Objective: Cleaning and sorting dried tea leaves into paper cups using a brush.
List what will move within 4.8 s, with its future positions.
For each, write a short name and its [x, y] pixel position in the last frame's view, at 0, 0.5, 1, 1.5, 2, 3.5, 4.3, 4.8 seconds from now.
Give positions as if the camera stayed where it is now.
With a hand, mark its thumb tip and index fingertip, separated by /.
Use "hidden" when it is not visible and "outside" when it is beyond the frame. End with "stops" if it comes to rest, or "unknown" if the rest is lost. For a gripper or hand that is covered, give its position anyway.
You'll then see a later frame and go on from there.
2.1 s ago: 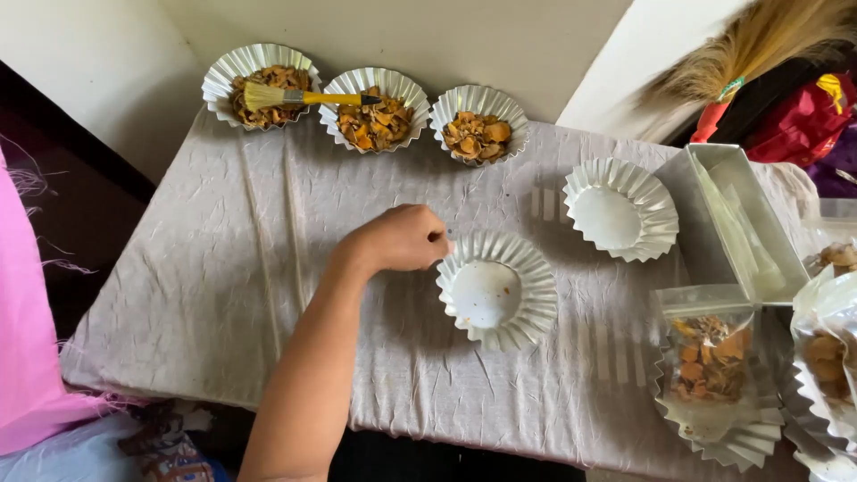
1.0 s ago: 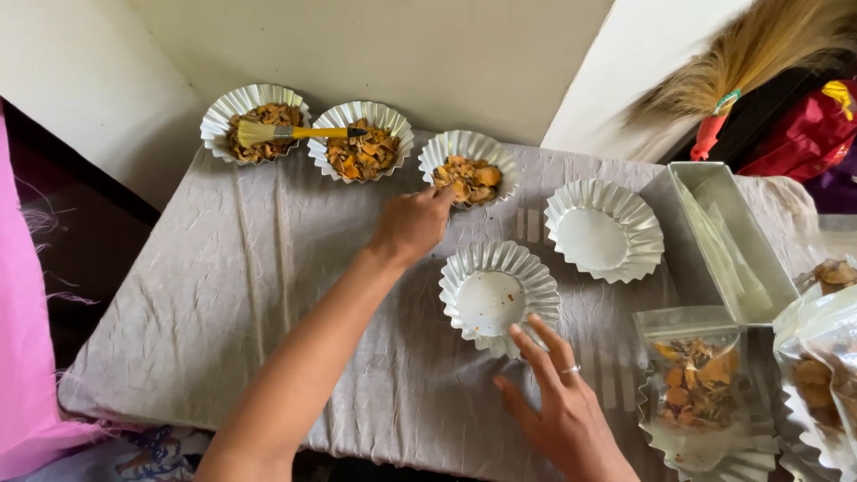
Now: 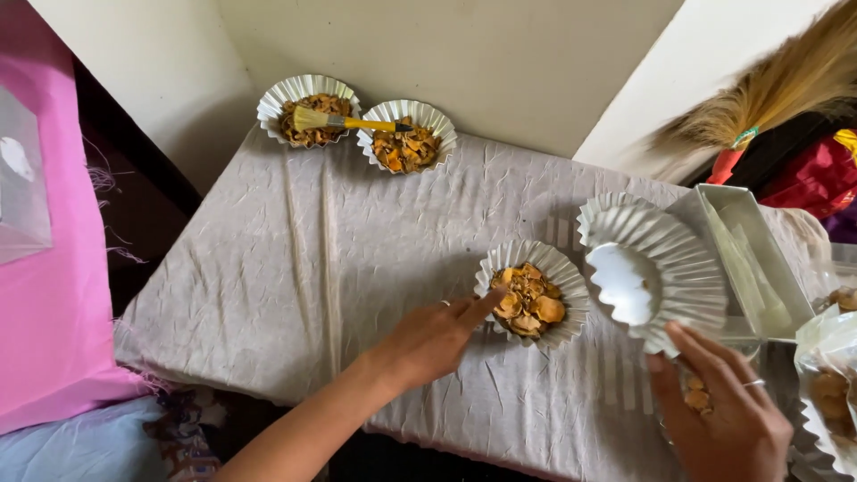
empty fluted metal tin with crumbs: [649, 274] [552, 378] [219, 288] [212, 293] stops
small fluted tin of dried slices: [532, 293] [530, 287] [530, 287] [530, 287] [535, 290] [390, 195] stops
wide fluted metal tin: [619, 218] [619, 218] [619, 218] [619, 218] [619, 218] [619, 218] [619, 218] [555, 249]
yellow-handled brush: [349, 122] [349, 122] [349, 122] [349, 122] [349, 122] [349, 122] [364, 96] [414, 215]
left hand: [436, 336]/[504, 292] [500, 354]/[498, 292] [157, 310]/[150, 276] [232, 304]/[218, 272] [487, 325]/[490, 307] [377, 165]/[381, 141] [347, 105]/[357, 100] [410, 228]/[401, 232]
right hand: [652, 364]/[672, 330] [593, 460]/[586, 415] [544, 404]/[551, 360] [801, 477]/[799, 464] [664, 407]/[721, 363] [638, 372]/[686, 338] [518, 327]/[531, 268] [531, 304]/[512, 266]

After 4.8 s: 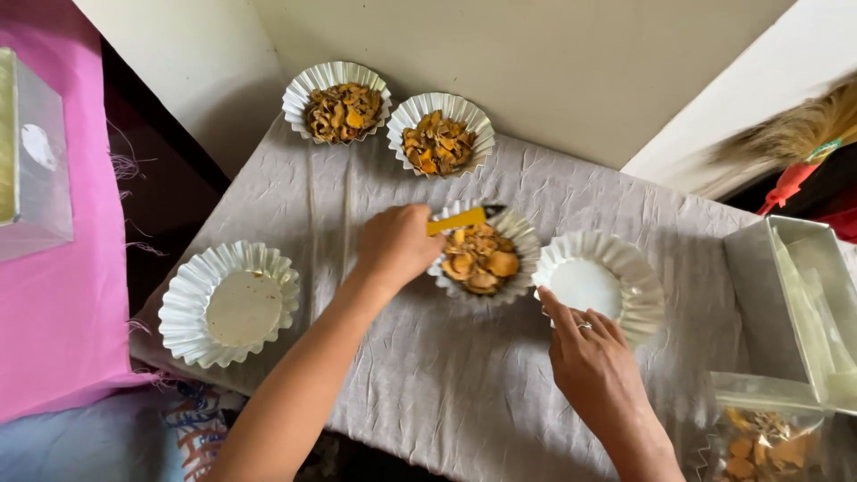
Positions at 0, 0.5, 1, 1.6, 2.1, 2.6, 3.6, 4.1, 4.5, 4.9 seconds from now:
wide fluted metal tin: [599, 288] [557, 291] stops
yellow-handled brush: [442, 224] [396, 191] [363, 184] [414, 215] [403, 212] [384, 208] [398, 219] [389, 211] [370, 204] [377, 207]
round dried orange slice: hidden hidden hidden hidden [497, 258] [522, 259] [539, 300] [546, 319] hidden hidden
left hand: [436, 237]/[427, 241] [404, 204]/[395, 216] [384, 191]/[398, 187] [427, 213]/[432, 235] [421, 213]/[423, 215] [410, 212]/[411, 212] [421, 219]/[422, 218] [412, 213]/[412, 212] [396, 200]/[395, 200] [402, 205]/[401, 206]
right hand: [562, 332]/[545, 290] [531, 335]/[538, 281] [466, 275]/[467, 246] [463, 294]/[465, 252] [489, 265]/[487, 233] [520, 279]/[527, 253] [469, 259]/[469, 246] [527, 276]/[522, 264] [476, 280]/[475, 259] [437, 272]/[446, 259]

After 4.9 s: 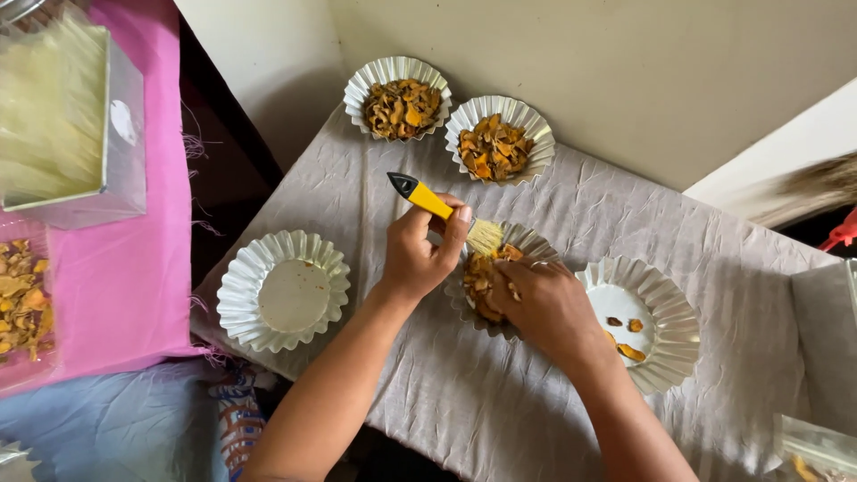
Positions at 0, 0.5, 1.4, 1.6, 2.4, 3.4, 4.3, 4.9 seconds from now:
yellow-handled brush: [445, 212] [444, 222] [455, 217] [442, 210] [442, 217] [459, 225] [453, 218] [442, 211]
left hand: [468, 211]/[465, 211] [476, 228]/[477, 221] [474, 222]/[473, 218] [465, 210]/[463, 209] [468, 218]/[467, 215] [478, 223]/[475, 223] [472, 225]/[472, 222] [461, 215]/[463, 215]
right hand: [489, 280]/[498, 268] [540, 255]/[523, 262] [601, 284]/[626, 280] [515, 297]/[526, 277] [499, 291]/[512, 261] [515, 288]/[520, 280] [638, 324]/[623, 312] [579, 297]/[583, 320]

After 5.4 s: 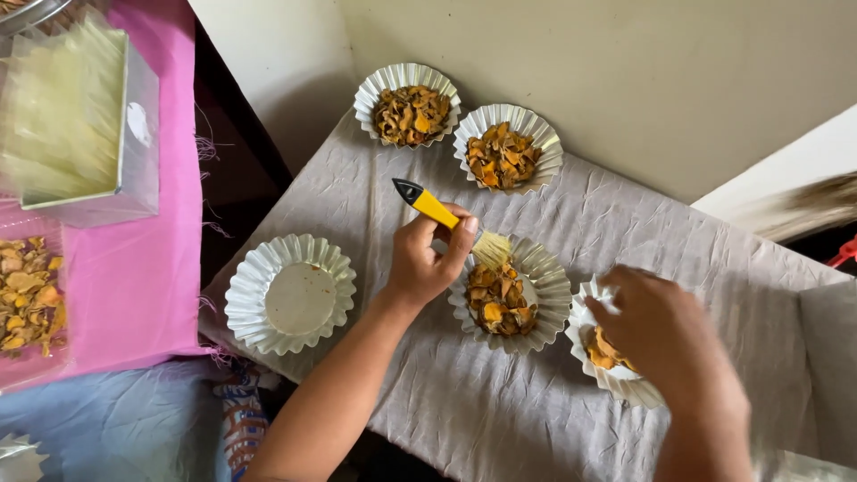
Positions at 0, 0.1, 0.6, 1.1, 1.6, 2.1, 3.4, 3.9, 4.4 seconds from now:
yellow-handled brush: [450, 220] [448, 219] [453, 225] [481, 245] [483, 264] [457, 232] [455, 228] [459, 235] [470, 245]
dried yellow-orange slice: hidden hidden [506, 292] [531, 278] [534, 265] hidden hidden hidden hidden
left hand: [470, 225]/[471, 225] [470, 222]/[468, 220] [476, 227]/[473, 224] [500, 249]/[498, 246] [508, 267]/[506, 258] [477, 237]/[475, 227] [473, 233]/[471, 236] [476, 236]/[483, 248] [488, 246]/[496, 262]
right hand: [585, 306]/[589, 296] [522, 315]/[534, 274] [508, 300]/[508, 280] [542, 278]/[525, 259] [546, 273]/[525, 255] [603, 316]/[616, 289] [581, 304]/[581, 312] [699, 356]/[649, 300] unknown

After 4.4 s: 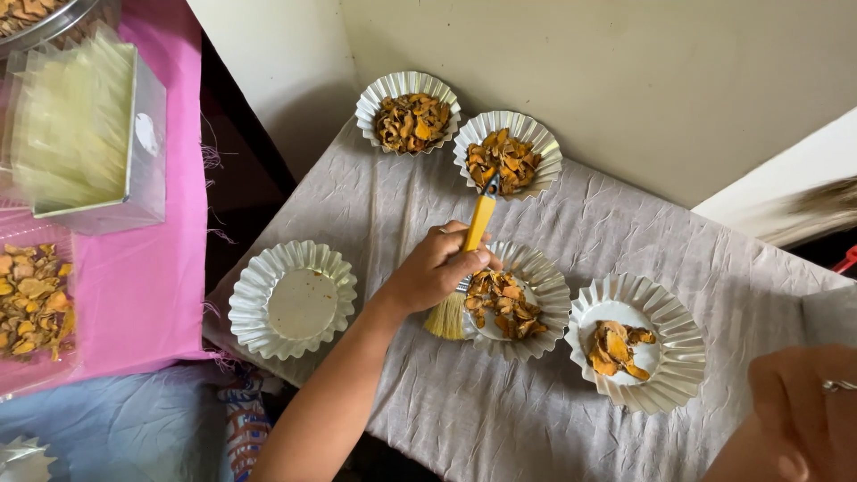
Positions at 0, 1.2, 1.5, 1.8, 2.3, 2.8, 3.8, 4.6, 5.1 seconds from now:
small fluted tin of dried slices: [510, 300] [460, 269] [460, 282] [455, 291] [460, 286] [477, 280] [471, 278] [492, 294] [549, 300]
wide fluted metal tin: [636, 343] [591, 288] [583, 298] [578, 308] [581, 310] [590, 311] [590, 311] [608, 331] [678, 338]
yellow-handled brush: [469, 254] [427, 247] [428, 255] [424, 264] [424, 254] [446, 244] [433, 202] [455, 250] [503, 254]
left hand: [487, 256]/[495, 271] [434, 244]/[423, 267] [435, 255]/[423, 277] [432, 264]/[418, 282] [432, 254]/[424, 274] [460, 248]/[448, 256] [447, 207]/[443, 207] [453, 254]/[451, 250] [507, 262]/[507, 260]

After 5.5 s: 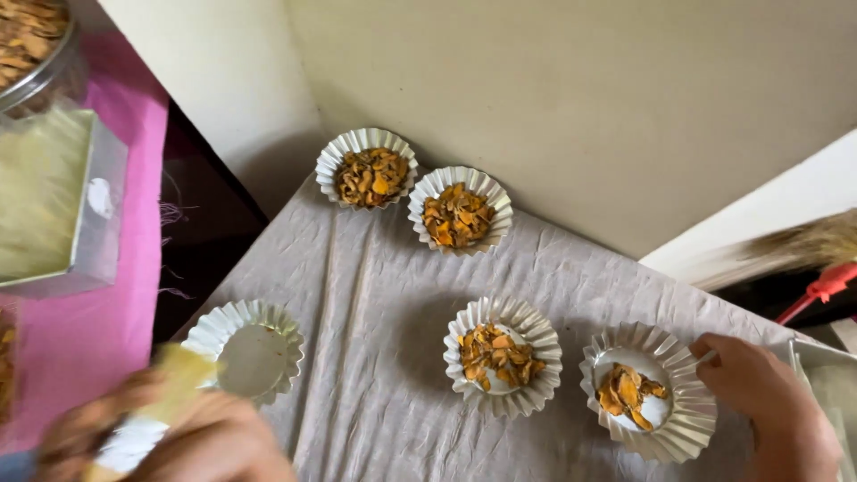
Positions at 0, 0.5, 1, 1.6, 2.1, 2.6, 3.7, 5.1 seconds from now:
wide fluted metal tin: [648, 391] [666, 414] [669, 401] [640, 389] stops
yellow-handled brush: [451, 305] [447, 315] [486, 312] [471, 310] [464, 288] [453, 303] [464, 313] [475, 335]
right hand: [714, 371]/[697, 361] [689, 361]/[682, 357] [624, 453]/[627, 440] [617, 457]/[617, 445] [628, 425]/[629, 398] [532, 365]/[540, 354] [631, 394]/[619, 380] [629, 392]/[630, 396]

